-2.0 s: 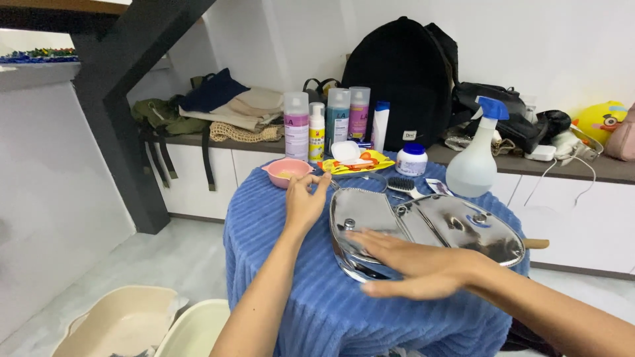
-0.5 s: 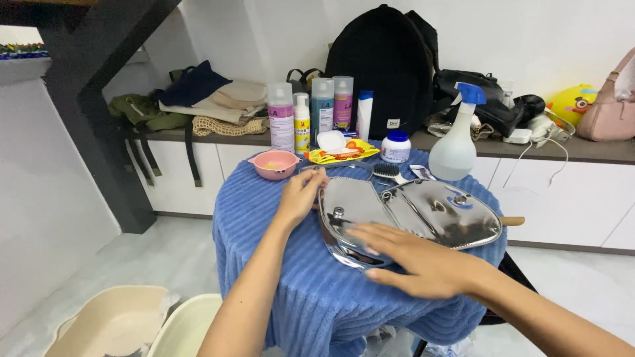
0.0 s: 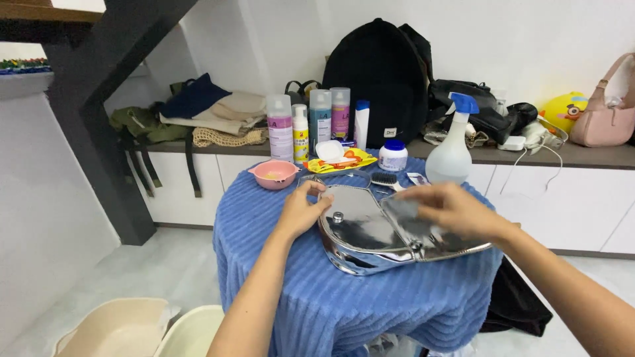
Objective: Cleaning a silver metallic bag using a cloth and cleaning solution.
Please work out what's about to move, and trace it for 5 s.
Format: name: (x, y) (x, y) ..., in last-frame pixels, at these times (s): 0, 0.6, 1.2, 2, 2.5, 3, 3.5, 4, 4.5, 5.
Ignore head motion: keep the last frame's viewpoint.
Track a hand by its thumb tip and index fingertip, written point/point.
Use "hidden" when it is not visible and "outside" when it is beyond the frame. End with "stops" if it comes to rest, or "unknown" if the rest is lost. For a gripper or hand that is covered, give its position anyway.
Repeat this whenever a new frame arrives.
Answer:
gray and pink cleaning cloth: (405, 210) (368, 225) (355, 180) (354, 177) (327, 222) (419, 229) (451, 204) (462, 268) (395, 192) (364, 224)
left hand: (330, 200)/(324, 191) (335, 202)/(329, 192) (318, 191)/(325, 186) (313, 194)/(314, 179) (309, 195)/(311, 178) (314, 190)/(313, 182) (398, 251)/(351, 204) (373, 212)/(347, 176) (361, 219)/(342, 162) (364, 222)/(348, 163)
right hand: (417, 218)/(392, 202) (380, 225)/(359, 221) (362, 178)/(348, 168) (366, 182)/(347, 175) (340, 224)/(321, 228) (436, 231)/(409, 226) (455, 198)/(444, 191) (467, 259)/(442, 249) (408, 198)/(396, 187) (376, 220)/(366, 218)

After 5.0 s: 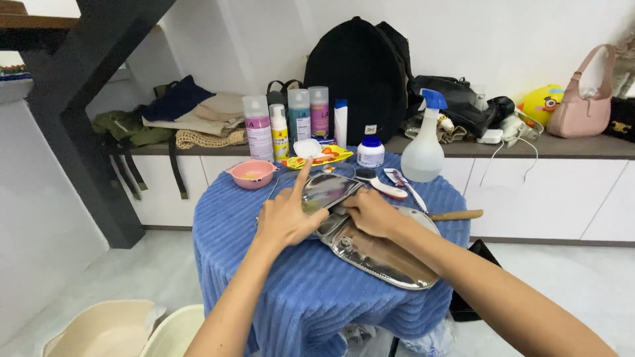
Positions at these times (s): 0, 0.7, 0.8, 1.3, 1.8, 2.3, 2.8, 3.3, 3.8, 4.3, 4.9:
silver metallic handbag: (359, 228) (367, 234) (366, 234) (362, 230) (362, 231) (344, 212) (333, 214) (335, 199) (334, 211) (346, 237) (350, 239)
gray and pink cleaning cloth: (335, 218) (330, 239) (334, 229) (390, 168) (365, 191) (363, 163) (351, 159) (270, 205) (402, 155) (364, 212) (363, 222)
left hand: (325, 215)/(312, 160) (305, 196)/(302, 163) (311, 202)/(302, 166) (314, 216)/(303, 191) (329, 226)/(318, 190) (296, 184)/(292, 186) (288, 181)/(289, 189) (273, 174)/(278, 186) (285, 186)/(287, 182) (297, 201)/(309, 190) (299, 212)/(309, 195)
right hand: (347, 213)/(338, 212) (323, 226)/(324, 230) (328, 218)/(323, 218) (389, 167)/(393, 159) (370, 197)/(365, 192) (366, 162)/(365, 158) (345, 180)/(345, 179) (285, 215)/(275, 214) (412, 141)/(412, 146) (361, 206)/(366, 206) (343, 250)/(353, 234)

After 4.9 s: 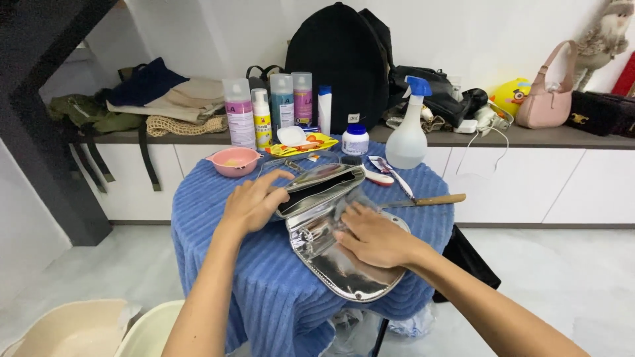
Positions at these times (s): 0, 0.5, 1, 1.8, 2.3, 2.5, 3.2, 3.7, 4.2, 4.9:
gray and pink cleaning cloth: (352, 208) (368, 207) (377, 236) (377, 224) (331, 244) (327, 279) (329, 270) (409, 197) (382, 227) (409, 257)
left hand: (287, 200)/(296, 182) (287, 204)/(291, 189) (290, 204)/(286, 184) (291, 202)/(284, 191) stops
right hand: (334, 236)/(341, 221) (345, 234)/(349, 228) (378, 235)/(372, 238) (388, 230)/(375, 229) (315, 271)/(324, 233) (334, 325)/(315, 262) (337, 317)/(325, 263) (406, 203)/(393, 186) (386, 256)/(375, 227) (413, 284)/(395, 255)

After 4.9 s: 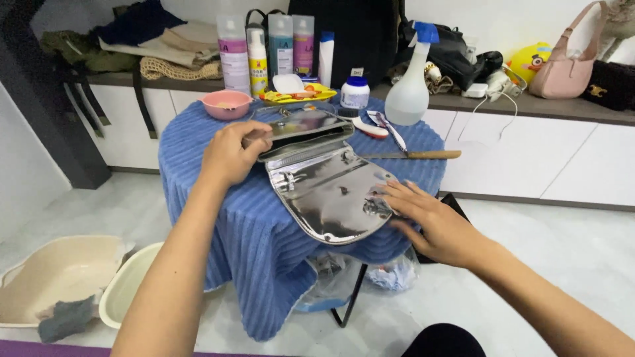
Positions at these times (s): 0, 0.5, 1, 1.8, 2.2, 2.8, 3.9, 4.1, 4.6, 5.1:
silver metallic handbag: (322, 176) (316, 176) (314, 176) (317, 175) (318, 176) (315, 178) (321, 177) (321, 177) (318, 179) (352, 144)
gray and pink cleaning cloth: (387, 198) (366, 230) (246, 260) (234, 214) (348, 132) (351, 210) (449, 211) (449, 211) (478, 210) (490, 191)
left hand: (268, 144)/(271, 130) (257, 136)/(269, 129) (258, 136)/(268, 130) (260, 137)/(268, 129) (262, 139)/(267, 129) (260, 140)/(268, 130) (307, 203)/(314, 176) (289, 217)/(299, 178) (296, 253)/(320, 212) (325, 104)/(296, 140)
right hand: (389, 226)/(374, 199) (380, 242)/(363, 226) (306, 251)/(256, 243) (312, 237)/(272, 246) (367, 123)/(349, 110) (366, 216)/(352, 209) (361, 164)/(354, 164) (367, 208)/(350, 194) (483, 169)/(483, 175) (520, 129)/(518, 135)

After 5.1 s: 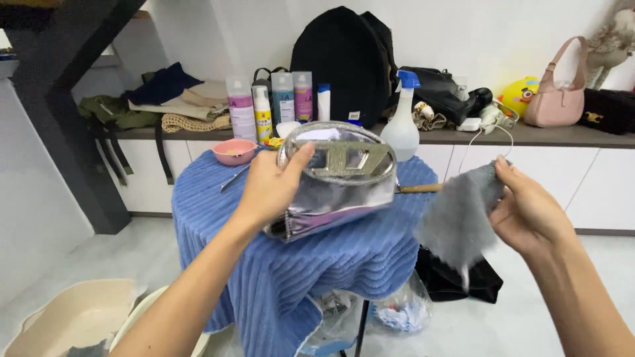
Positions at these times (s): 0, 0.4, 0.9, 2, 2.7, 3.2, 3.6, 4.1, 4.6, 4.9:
silver metallic handbag: (335, 181) (321, 205) (314, 210) (320, 209) (323, 209) (322, 205) (317, 211) (314, 212) (317, 206) (315, 198)
gray and pink cleaning cloth: (461, 218) (437, 185) (305, 163) (235, 208) (230, 219) (241, 223) (309, 206) (326, 196) (276, 246) (256, 225)
left hand: (310, 148)/(286, 180) (284, 176)/(269, 191) (260, 163)/(273, 167) (235, 157)/(291, 179) (281, 184)/(289, 189) (278, 183)/(287, 188) (282, 184)/(291, 187) (282, 183)/(290, 187) (272, 183)/(281, 189) (270, 180)/(279, 166)
right hand: (495, 160)/(494, 166) (483, 138)/(453, 147) (327, 186)/(324, 152) (270, 234)/(279, 201) (272, 283)/(257, 226) (262, 267)/(249, 222) (321, 237)/(326, 192) (333, 217)/(342, 179) (254, 281)/(246, 235) (273, 244)/(246, 215)

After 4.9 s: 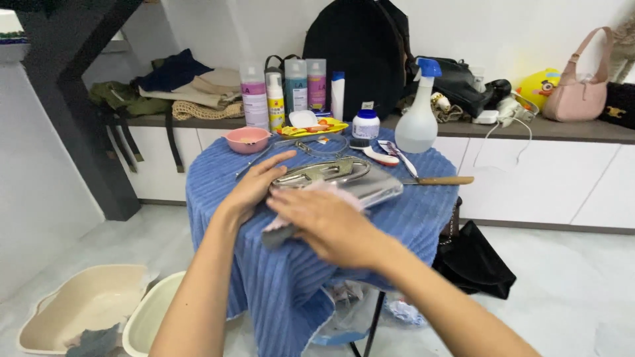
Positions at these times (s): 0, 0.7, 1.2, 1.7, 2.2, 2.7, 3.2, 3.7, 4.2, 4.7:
silver metallic handbag: (335, 188) (310, 150) (304, 144) (307, 150) (309, 153) (315, 153) (322, 154) (319, 158) (297, 144) (335, 121)
gray and pink cleaning cloth: (308, 210) (309, 125) (270, 128) (354, 107) (346, 122) (297, 169) (401, 154) (374, 136) (357, 133) (383, 130)
left hand: (290, 169)/(299, 155) (297, 170)/(277, 173) (285, 169)/(278, 167) (284, 155)/(278, 154) (284, 142)/(287, 149) (272, 141)/(281, 147) (277, 138)/(285, 144) (273, 137)/(281, 142) (243, 139)/(256, 143) (288, 138)/(295, 144)
right hand: (297, 234)/(270, 203) (287, 155)/(293, 124) (227, 172)/(236, 129) (372, 107)/(364, 96) (327, 133)/(344, 109) (291, 191)/(291, 163) (415, 145)/(406, 141) (377, 110)/(367, 108) (364, 135)/(348, 126) (354, 135)/(372, 115)

